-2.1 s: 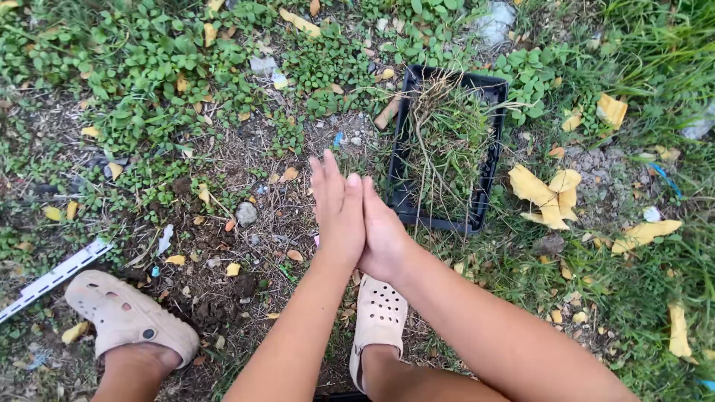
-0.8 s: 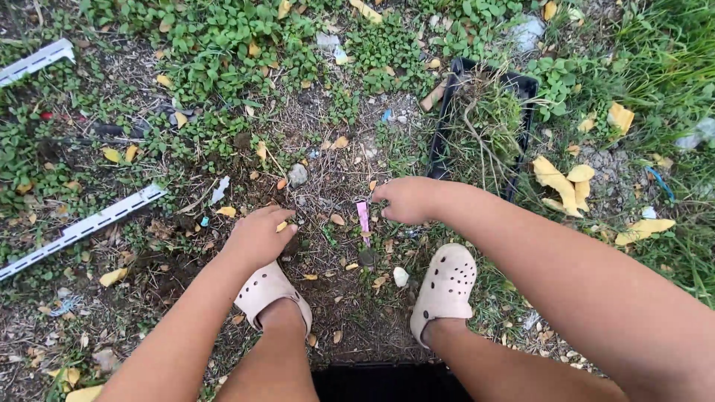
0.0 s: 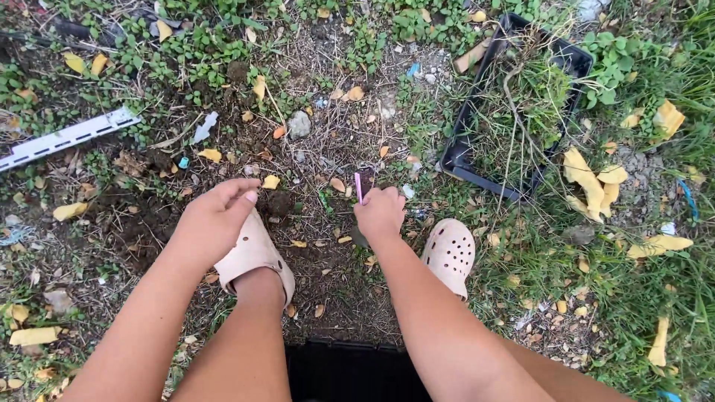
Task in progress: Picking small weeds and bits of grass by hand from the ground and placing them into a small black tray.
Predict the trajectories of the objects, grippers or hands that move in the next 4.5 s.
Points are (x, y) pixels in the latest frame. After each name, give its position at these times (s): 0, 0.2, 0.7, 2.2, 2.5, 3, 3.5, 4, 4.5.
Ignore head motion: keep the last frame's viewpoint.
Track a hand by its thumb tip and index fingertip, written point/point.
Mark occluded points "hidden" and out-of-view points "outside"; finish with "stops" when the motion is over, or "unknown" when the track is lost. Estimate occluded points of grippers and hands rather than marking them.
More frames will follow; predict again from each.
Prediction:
pink plastic strip: (359, 188) (349, 222) (314, 242) stops
left hand: (253, 197)/(257, 186) (263, 226)/(267, 217) (279, 216)/(282, 210) (301, 215)/(305, 220) (293, 197)/(311, 211) (295, 197)/(286, 220) (298, 202)/(293, 224) (302, 207)/(302, 234) (295, 172)/(279, 202)
right hand: (358, 208)/(366, 205) (350, 223)/(353, 218) (380, 211)/(376, 207) (345, 183)/(350, 183) (300, 228)/(296, 217) (342, 190)/(344, 184) (342, 187)/(345, 186) (295, 242)/(292, 233) (360, 195)/(372, 203)

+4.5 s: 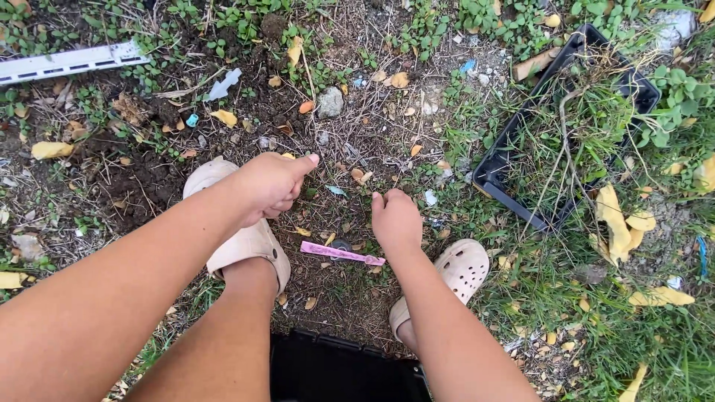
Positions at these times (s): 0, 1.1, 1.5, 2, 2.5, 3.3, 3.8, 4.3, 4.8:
left hand: (315, 156)/(290, 187) (324, 191)/(322, 218) (325, 189)/(308, 214) (322, 188)/(307, 211) (319, 185)/(314, 211) (318, 185)/(299, 208) (315, 185)/(312, 215) (315, 187)/(305, 216) (312, 187)/(312, 212)
right hand: (374, 194)/(385, 205) (320, 225)/(318, 212) (361, 199)/(374, 208) (369, 197)/(371, 202) (369, 192)/(368, 198) (370, 179)/(383, 192) (360, 183)/(363, 191) (362, 187)/(363, 184) (363, 193)/(366, 195)

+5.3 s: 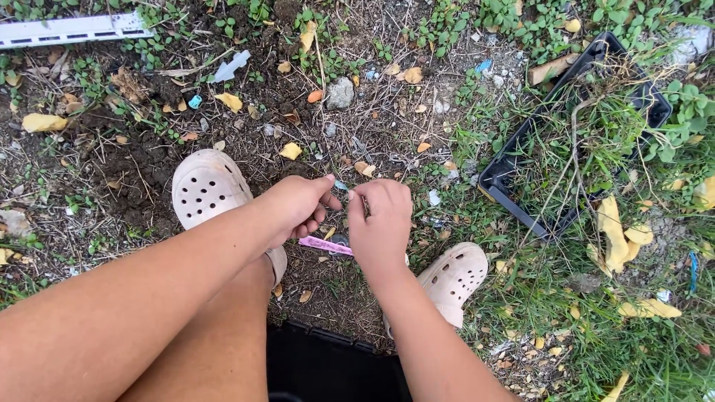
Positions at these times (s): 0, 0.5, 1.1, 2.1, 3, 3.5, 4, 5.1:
small bunch of weeds and grass: hidden hidden hidden (344, 195) (355, 177) (366, 177) (363, 181) hidden
left hand: (329, 179)/(336, 210) (357, 166)/(343, 199) (368, 176)/(346, 200) (350, 143)/(360, 186) (378, 133)/(362, 166) (383, 144)/(388, 168) (376, 151)/(374, 174) (324, 162)/(306, 185)
right hand: (357, 194)/(363, 194) (446, 174)/(453, 166) (442, 176)/(442, 170) (375, 195)/(376, 181) (468, 155)/(481, 160) (475, 158)/(488, 160) (482, 170)/(476, 172) (369, 148)/(375, 145)

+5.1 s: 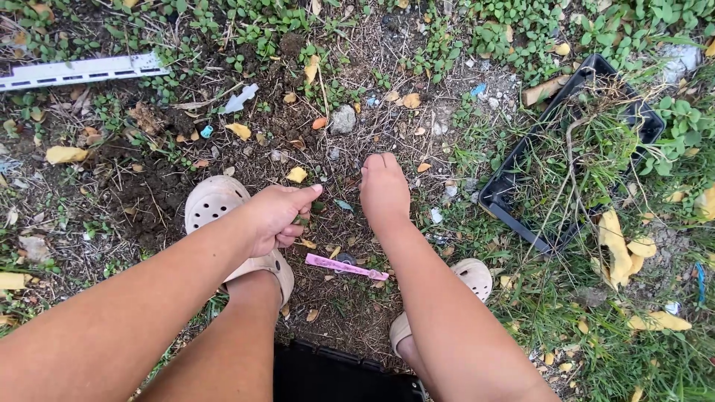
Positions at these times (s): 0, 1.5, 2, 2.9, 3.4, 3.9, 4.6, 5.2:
small bunch of weeds and grass: hidden (281, 214) (285, 217) (378, 201) (430, 192) hidden hidden (423, 196)
left hand: (319, 188)/(303, 210) (290, 183)/(284, 210) (293, 184)/(292, 212) (463, 231)/(455, 272) (451, 157)/(436, 177) (432, 169)/(418, 190) (432, 175)/(417, 193) (430, 164)/(435, 186)
right hand: (362, 171)/(367, 167) (327, 181)/(328, 172) (329, 177)/(333, 173) (453, 276)/(466, 263) (479, 177)/(478, 159) (460, 168)/(465, 158) (454, 161)/(460, 164) (438, 201)/(439, 185)

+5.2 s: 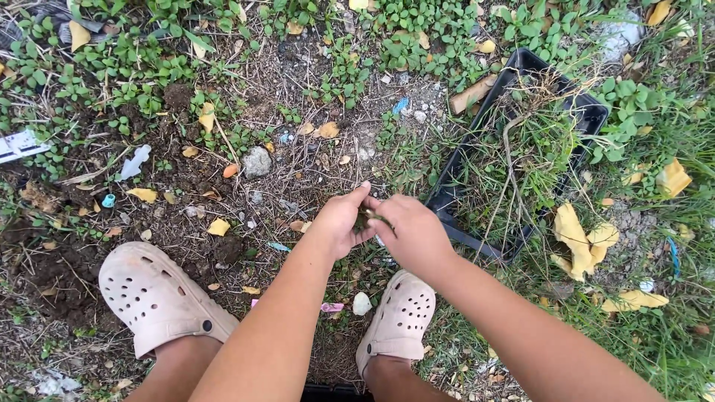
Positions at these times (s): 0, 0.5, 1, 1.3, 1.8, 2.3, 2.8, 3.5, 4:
small bunch of weeds and grass: (363, 218) (354, 222) (360, 211) (362, 210) (375, 206) (469, 212) hidden hidden hidden
left hand: (365, 184)/(373, 206) (360, 184)/(360, 207) (365, 183)/(357, 207) (367, 180)/(358, 204) (376, 175)/(368, 201) (466, 171)/(476, 192) (445, 158)/(448, 156) (428, 151)/(449, 154) (338, 142)/(358, 143)
right hand: (372, 226)/(372, 209) (396, 183)/(390, 169) (386, 174)/(397, 165) (386, 173)/(393, 166) (423, 173)/(427, 176) (508, 208)/(498, 198) (524, 205)/(519, 180) (491, 192)/(490, 190) (411, 132)/(409, 120)

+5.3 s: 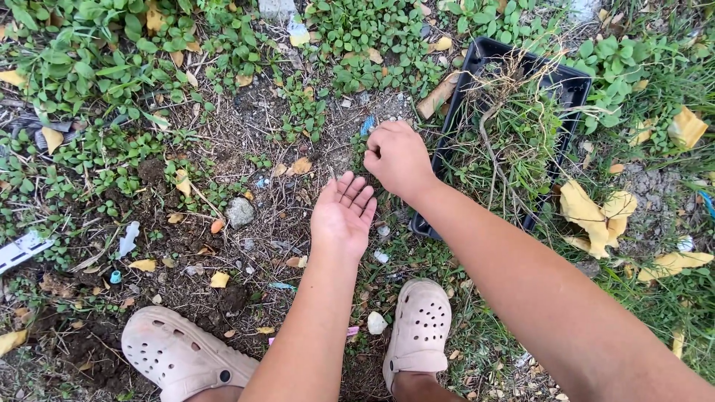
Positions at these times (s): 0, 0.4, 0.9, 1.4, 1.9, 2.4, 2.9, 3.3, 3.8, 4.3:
small bunch of weeds and grass: hidden (375, 177) (335, 201) (335, 205) (338, 210) hidden hidden hidden hidden hidden
left hand: (331, 180)/(352, 174) (328, 178)/(353, 171) (318, 172)/(334, 190) (319, 176)/(333, 188) (330, 173)/(347, 180) (330, 177)/(341, 195) (337, 178)/(347, 196) (341, 177)/(355, 194) (344, 172)/(349, 198) (343, 176)/(347, 199)
right hand: (370, 153)/(374, 153) (369, 167)/(376, 162) (367, 157)/(367, 151) (372, 155)/(377, 143) (349, 212)/(345, 205) (368, 176)/(362, 162) (376, 174)/(365, 169) (369, 157)/(367, 152) (369, 160)/(366, 151) (371, 149)/(373, 143)

